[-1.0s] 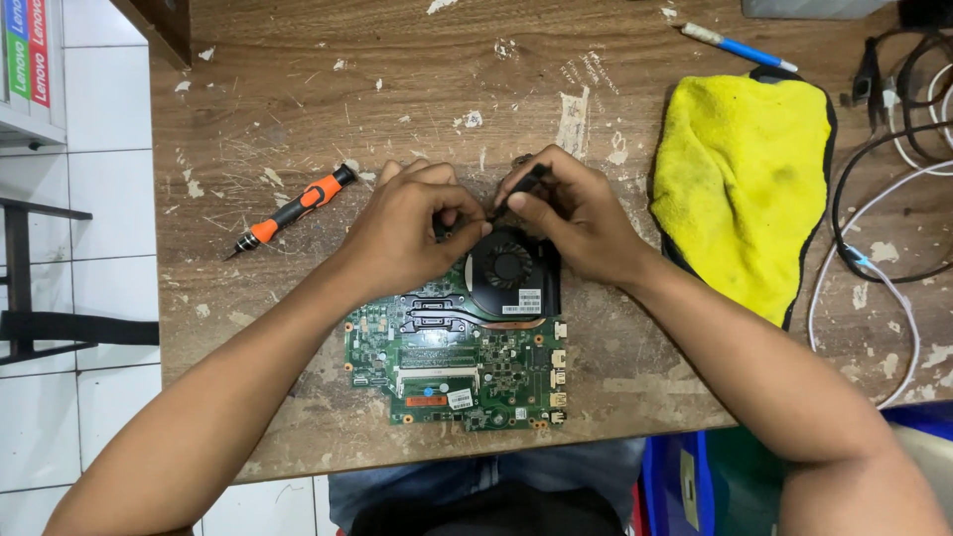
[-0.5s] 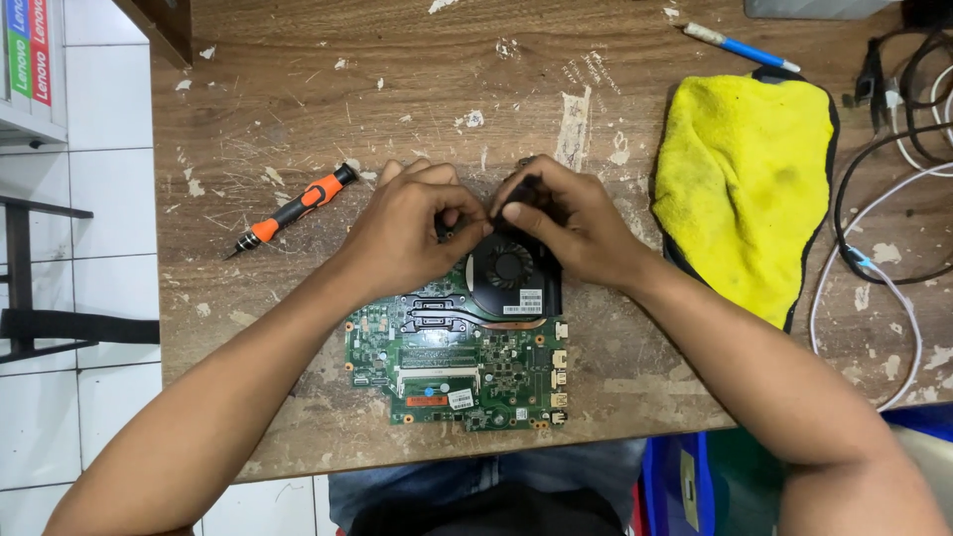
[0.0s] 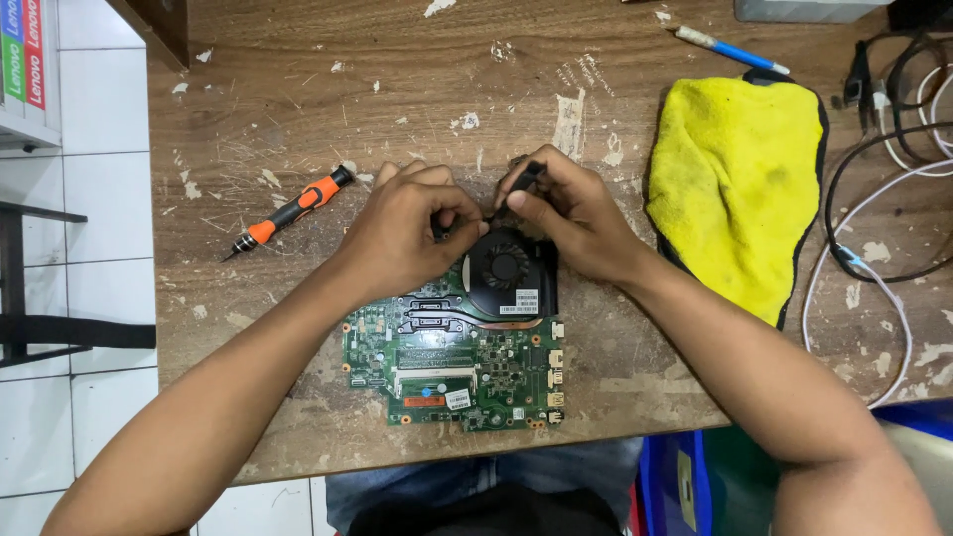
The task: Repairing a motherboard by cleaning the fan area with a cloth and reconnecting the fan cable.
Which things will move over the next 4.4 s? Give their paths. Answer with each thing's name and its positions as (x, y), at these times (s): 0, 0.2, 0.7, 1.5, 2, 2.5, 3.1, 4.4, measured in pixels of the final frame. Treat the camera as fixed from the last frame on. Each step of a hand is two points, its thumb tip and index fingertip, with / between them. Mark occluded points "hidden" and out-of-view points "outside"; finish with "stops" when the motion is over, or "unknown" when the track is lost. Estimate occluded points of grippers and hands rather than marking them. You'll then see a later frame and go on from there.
right hand: (510, 196)/(498, 189) (499, 208)/(488, 201) (497, 210)/(490, 205) (498, 211)/(491, 204) (504, 213)/(509, 202) (502, 209)/(507, 198) (491, 219)/(493, 212) (502, 226)/(503, 237)

